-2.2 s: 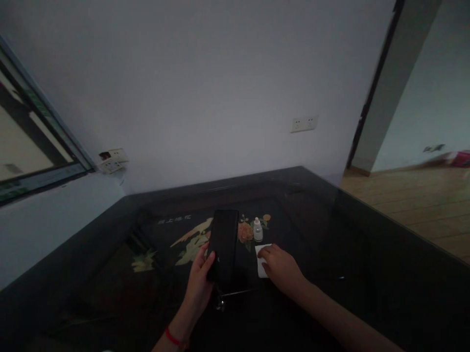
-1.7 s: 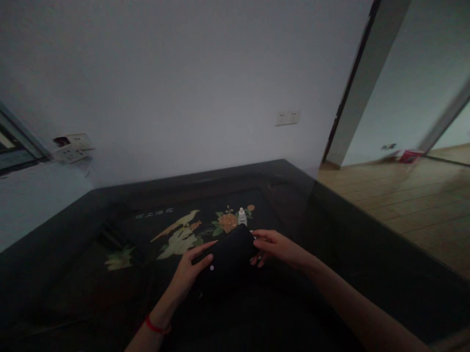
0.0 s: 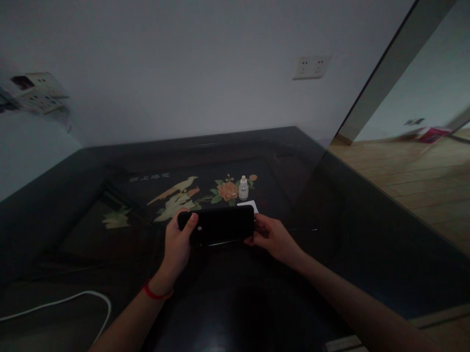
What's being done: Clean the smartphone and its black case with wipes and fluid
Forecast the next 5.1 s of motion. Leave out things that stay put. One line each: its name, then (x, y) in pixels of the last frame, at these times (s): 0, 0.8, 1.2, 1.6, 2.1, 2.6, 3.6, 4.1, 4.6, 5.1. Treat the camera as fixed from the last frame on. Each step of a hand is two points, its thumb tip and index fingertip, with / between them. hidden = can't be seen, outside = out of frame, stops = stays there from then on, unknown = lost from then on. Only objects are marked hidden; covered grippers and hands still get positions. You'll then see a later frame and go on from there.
black smartphone: (217, 225) (219, 231) (220, 232) (219, 233) (216, 237) (218, 223) (234, 243) (236, 243) (236, 243) (237, 247)
black phone case: (217, 226) (219, 230) (221, 230) (219, 231) (217, 234) (219, 223) (230, 241) stops
left hand: (197, 214)/(192, 223) (203, 213)/(196, 221) (204, 218)/(196, 226) (204, 218)/(196, 223) (197, 218)/(188, 223) (200, 211)/(196, 214) (229, 241)/(233, 221) (232, 243)/(237, 222) (231, 247)/(236, 223) (235, 249)/(236, 226)
right hand: (251, 239)/(246, 229) (258, 229)/(244, 213) (257, 234)/(243, 227) (256, 237)/(243, 228) (256, 245)/(240, 234) (258, 219)/(250, 204) (256, 221)/(249, 202) (258, 223)/(252, 202) (258, 223)/(255, 205) (258, 226)/(260, 216)

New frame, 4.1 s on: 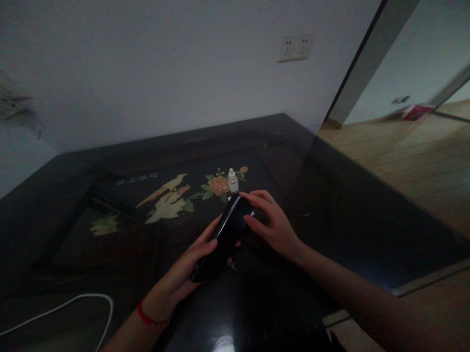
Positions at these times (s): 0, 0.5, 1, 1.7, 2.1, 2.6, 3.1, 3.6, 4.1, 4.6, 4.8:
black smartphone: (225, 238) (225, 238) (227, 241) (226, 242) (209, 240) (206, 212) (207, 212) (211, 212) (214, 215) (220, 219) (220, 219)
black phone case: (221, 236) (221, 236) (221, 238) (215, 232) (194, 224) (183, 226) (178, 222) (184, 221) (184, 221) (179, 222) (179, 222)
left hand: (220, 239)/(226, 216) (219, 242)/(226, 217) (224, 244)/(226, 220) (219, 233)/(222, 215) (201, 223)/(214, 211) (184, 213)/(187, 201) (180, 214)/(175, 200) (182, 213)/(175, 203) (182, 214)/(178, 203) (208, 197)/(209, 185) (233, 184)/(226, 177)
right hand: (245, 215)/(238, 195) (246, 216)/(241, 198) (246, 218)/(247, 208) (240, 235)/(231, 202) (227, 223)/(230, 194) (218, 192)/(233, 168) (214, 193)/(213, 176) (212, 194)/(215, 185) (213, 201)/(216, 193) (242, 164)/(243, 163) (231, 172)/(234, 166)

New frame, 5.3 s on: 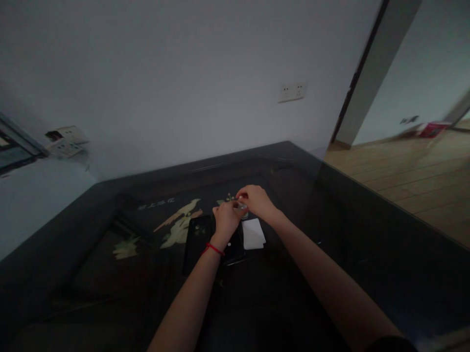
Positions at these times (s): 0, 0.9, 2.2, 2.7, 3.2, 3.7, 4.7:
black phone case: (196, 243) (196, 243) (196, 243) (196, 243) (196, 243) (196, 249) (207, 255)
white wipe: (253, 234) (253, 234) (253, 234) (253, 234) (253, 234) (247, 233) (239, 230)
left hand: (246, 208)/(241, 206) (247, 208)/(241, 208) (245, 209)/(240, 207) (245, 208)/(239, 206) (224, 203)/(217, 192) (194, 242)/(191, 236) (204, 246)/(210, 242)
right hand: (238, 198)/(238, 197) (239, 197)/(238, 197) (244, 185)/(244, 185) (239, 197)/(236, 192) (261, 228)/(264, 223) (248, 228)/(251, 221) (236, 235)/(235, 218)

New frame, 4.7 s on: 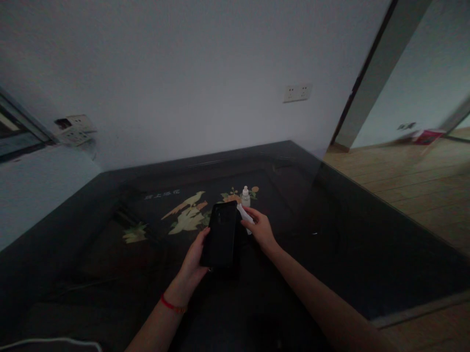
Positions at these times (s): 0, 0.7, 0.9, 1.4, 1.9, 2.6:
black phone case: (220, 235) (223, 232) (228, 228) (229, 232) (226, 229) (229, 231)
left hand: (213, 230)/(218, 228) (224, 236)/(215, 225) (223, 243)/(222, 228) (233, 249)/(211, 223) (229, 247)/(206, 221) (225, 244)/(214, 220)
right hand: (242, 223)/(241, 208) (244, 211)/(243, 209) (236, 222)/(233, 214) (244, 214)/(242, 216) stops

